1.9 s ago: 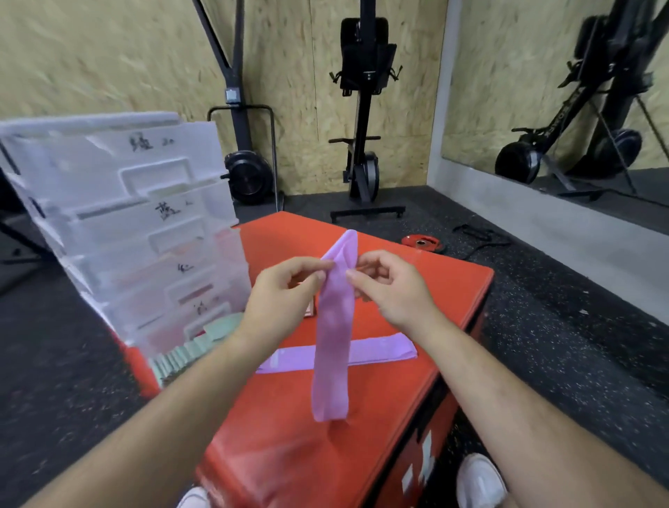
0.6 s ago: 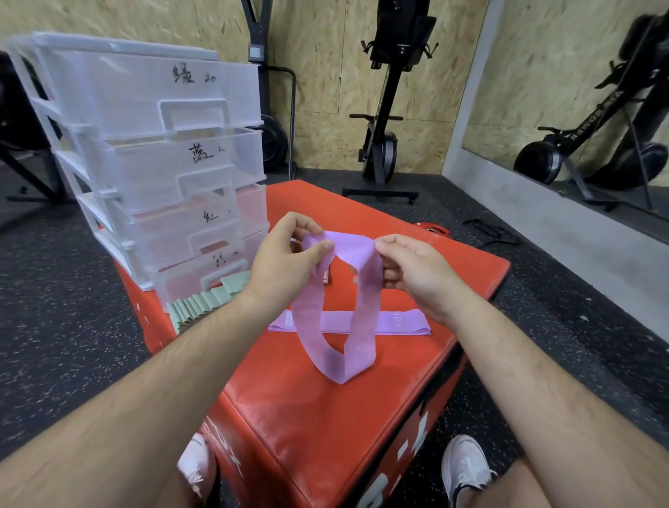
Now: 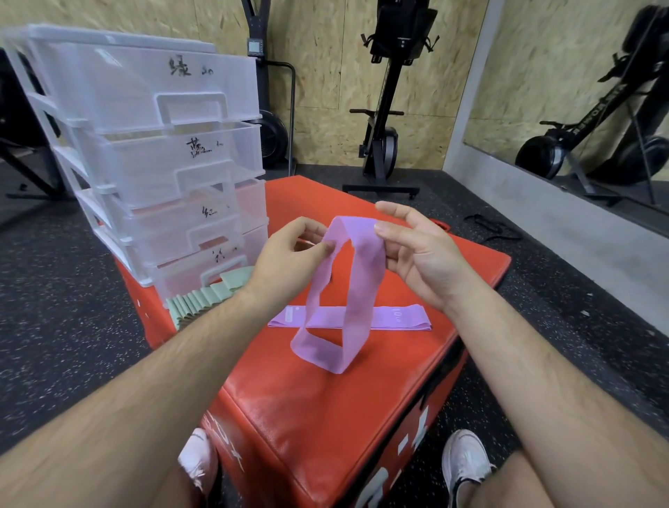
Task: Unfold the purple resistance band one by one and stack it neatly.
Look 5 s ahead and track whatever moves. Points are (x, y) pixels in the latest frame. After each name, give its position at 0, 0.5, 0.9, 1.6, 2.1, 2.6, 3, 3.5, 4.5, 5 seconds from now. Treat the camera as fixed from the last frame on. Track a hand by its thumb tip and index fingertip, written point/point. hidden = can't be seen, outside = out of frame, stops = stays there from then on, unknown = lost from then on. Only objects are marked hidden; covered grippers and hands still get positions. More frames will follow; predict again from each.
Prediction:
purple resistance band: (358, 293) (359, 272) (349, 280) (336, 287) (333, 290) (348, 293) (347, 304) (350, 315) (363, 315) (386, 317)
stack of purple resistance bands: (337, 317) (337, 317) (337, 317) (337, 317) (337, 317) (337, 317) (337, 317) (337, 317) (371, 320) (394, 320)
left hand: (331, 240)/(330, 239) (357, 253)/(351, 273) (350, 256)/(344, 227) (340, 232)/(339, 240) (343, 237)/(331, 247) (274, 223)/(267, 241) (270, 263)/(266, 273) (281, 298)/(269, 310) (363, 336)/(363, 316) (381, 339)/(382, 318)
right hand: (374, 231)/(373, 209) (378, 230)/(380, 195) (373, 235)/(370, 223) (356, 252)/(354, 250) (338, 265)/(327, 246) (376, 324)/(372, 311) (415, 311)/(409, 308) (414, 305)/(420, 299) (419, 322)/(427, 321) (443, 306)/(446, 303)

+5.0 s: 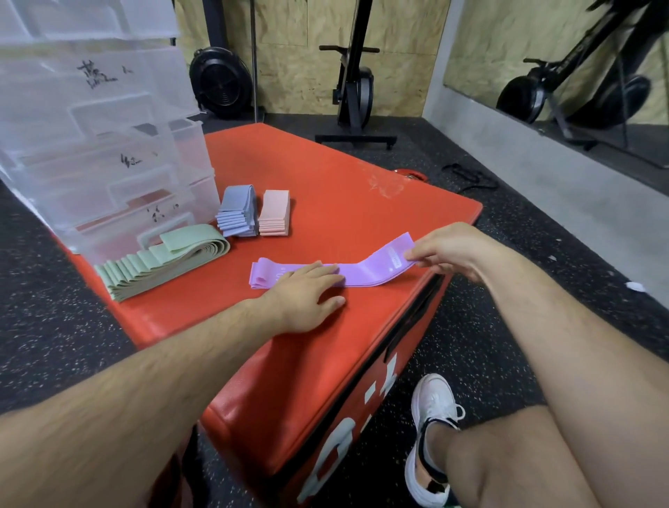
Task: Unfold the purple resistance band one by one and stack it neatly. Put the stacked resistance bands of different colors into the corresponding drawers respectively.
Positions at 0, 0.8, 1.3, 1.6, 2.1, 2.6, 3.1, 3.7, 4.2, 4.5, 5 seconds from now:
stack of purple resistance bands: (347, 277) (274, 278) (251, 277) (269, 261) stops
stack of green resistance bands: (164, 260) (164, 260) (164, 260) (164, 260) (164, 245) (145, 253) (134, 242) outside outside outside outside
clear plastic drawer: (78, 19) (78, 19) (78, 19) (78, 19) (78, 19) (78, 19) (78, 19) (78, 19) (78, 19) (78, 19) outside
left hand: (342, 297)/(344, 274) (250, 288)/(251, 279) (239, 293)/(248, 281) (215, 266)/(222, 249) (162, 273)/(159, 266) (138, 270)/(123, 274) (144, 287)/(137, 250) outside outside outside outside
right hand: (406, 258)/(411, 255) (267, 264)/(279, 268) (272, 274)/(261, 274) (245, 243)/(242, 249) (213, 225)/(207, 225) (171, 257)/(192, 239) (168, 245)/(157, 220) outside outside outside outside

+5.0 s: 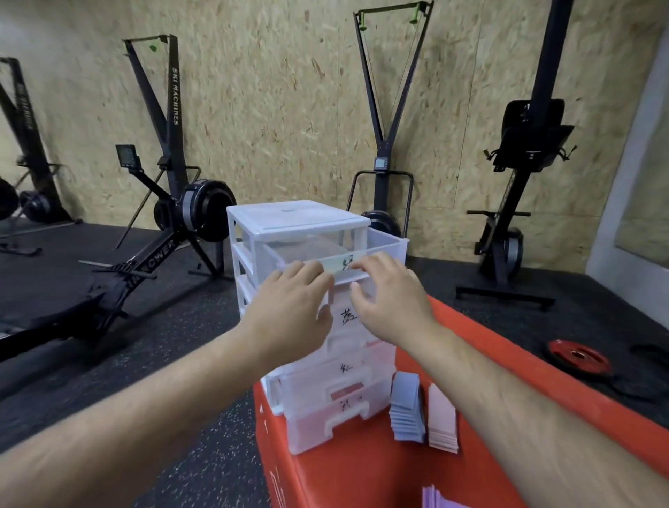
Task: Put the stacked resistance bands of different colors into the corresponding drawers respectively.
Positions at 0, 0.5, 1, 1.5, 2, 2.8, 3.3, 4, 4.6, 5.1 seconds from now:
stack of blue resistance bands: (407, 405) (407, 405) (407, 405) (410, 394) (410, 394) (406, 432) (389, 432) (350, 378) (340, 267) (339, 289)
clear plastic drawer: (334, 270) (316, 257) stops
left hand: (326, 307)/(327, 288) (332, 313)/(325, 278) (409, 450)/(404, 414) (418, 435)/(413, 402) (411, 420)/(405, 405) (412, 487)/(393, 439) (380, 439)/(379, 413) (317, 372)/(320, 360) (323, 282)/(320, 261) (325, 306)/(330, 287)
right hand: (356, 284)/(354, 271) (351, 302)/(347, 278) (416, 433)/(411, 397) (436, 455)/(430, 411) (441, 445)/(434, 417) (438, 459)/(419, 432) (401, 464)/(391, 392) (375, 423)/(386, 365) (363, 274)/(360, 259) (361, 292)/(357, 287)

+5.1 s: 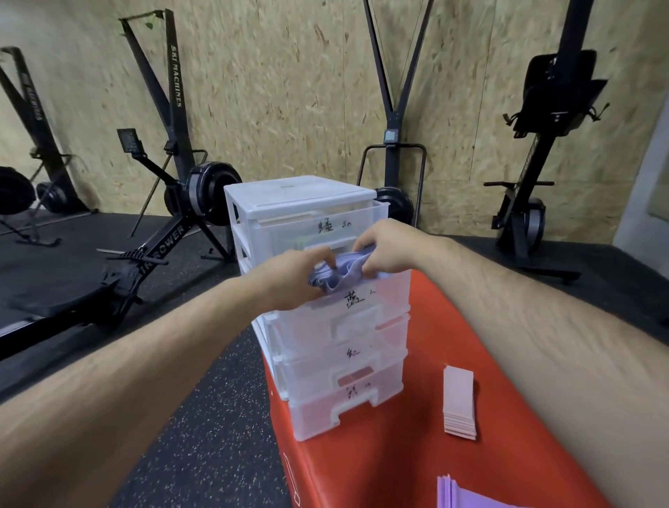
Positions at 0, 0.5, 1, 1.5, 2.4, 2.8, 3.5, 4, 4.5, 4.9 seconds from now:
stack of blue resistance bands: (343, 269) (338, 283) (326, 299) (313, 295) stops
stack of pink resistance bands: (459, 401) (459, 401) (459, 401) (459, 401) (459, 401) (472, 398) (466, 422) (432, 423) (357, 336) (341, 328)
clear plastic drawer: (340, 312) (340, 312) (340, 312) (339, 306) (322, 288) stops
left hand: (327, 289)/(333, 267) (320, 292)/(329, 281) (312, 290)/(326, 291) (315, 345)/(327, 326) (420, 416)/(425, 382) (453, 414)/(452, 410) (433, 422)/(430, 404) (409, 467)/(401, 433) (328, 353)/(328, 336) (312, 331)/(327, 316)
right hand: (367, 272)/(363, 266) (367, 281)/(359, 276) (355, 286)/(351, 285) (362, 322)/(356, 306) (447, 420)/(440, 390) (475, 418)/(472, 422) (460, 426)/(470, 431) (446, 426)/(427, 407) (389, 333)/(377, 318) (365, 330)/(356, 319)

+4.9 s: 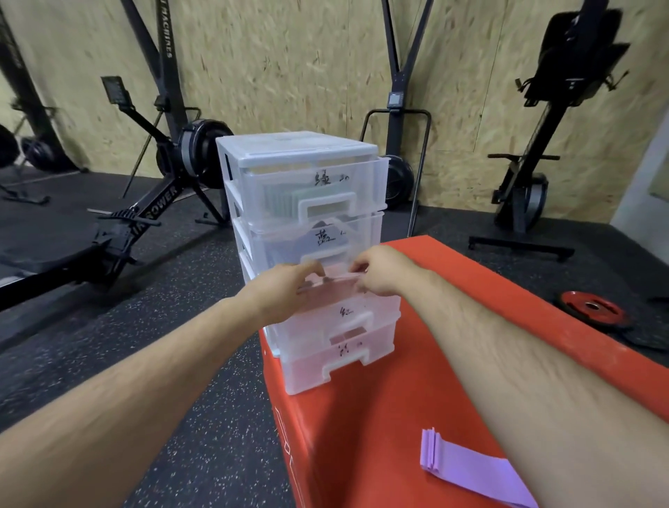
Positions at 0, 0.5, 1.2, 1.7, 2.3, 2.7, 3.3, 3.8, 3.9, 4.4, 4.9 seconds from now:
stack of purple resistance bands: (476, 469) (476, 469) (476, 469) (476, 469) (497, 487) (466, 452) (312, 344) (301, 338) (300, 340) (262, 341) (262, 341)
stack of pink resistance bands: (334, 287) (309, 296) stops
clear plastic drawer: (337, 316) (337, 316) (321, 293) stops
clear plastic drawer: (340, 356) (340, 356) (340, 356) (340, 356) (340, 356) (340, 356) (340, 356) (340, 356) (340, 356) (328, 343) (311, 323)
left hand: (305, 289)/(321, 274) (306, 294)/(313, 290) (320, 341)/(326, 305) (441, 444)/(443, 412) (443, 462)/(446, 448) (407, 436)/(414, 421) (297, 345)/(292, 340) (300, 341)/(306, 337) (300, 345)/(304, 333) (275, 357)/(280, 320) (289, 344)/(266, 308)
right hand: (359, 290)/(350, 280) (359, 279)/(351, 270) (345, 337)/(334, 305) (476, 440)/(466, 412) (508, 486)/(505, 466) (491, 435)/(482, 421) (361, 328)/(349, 328) (348, 325)/(333, 317) (338, 327)/(332, 316) (307, 376)/(308, 361) (291, 364)/(293, 335)

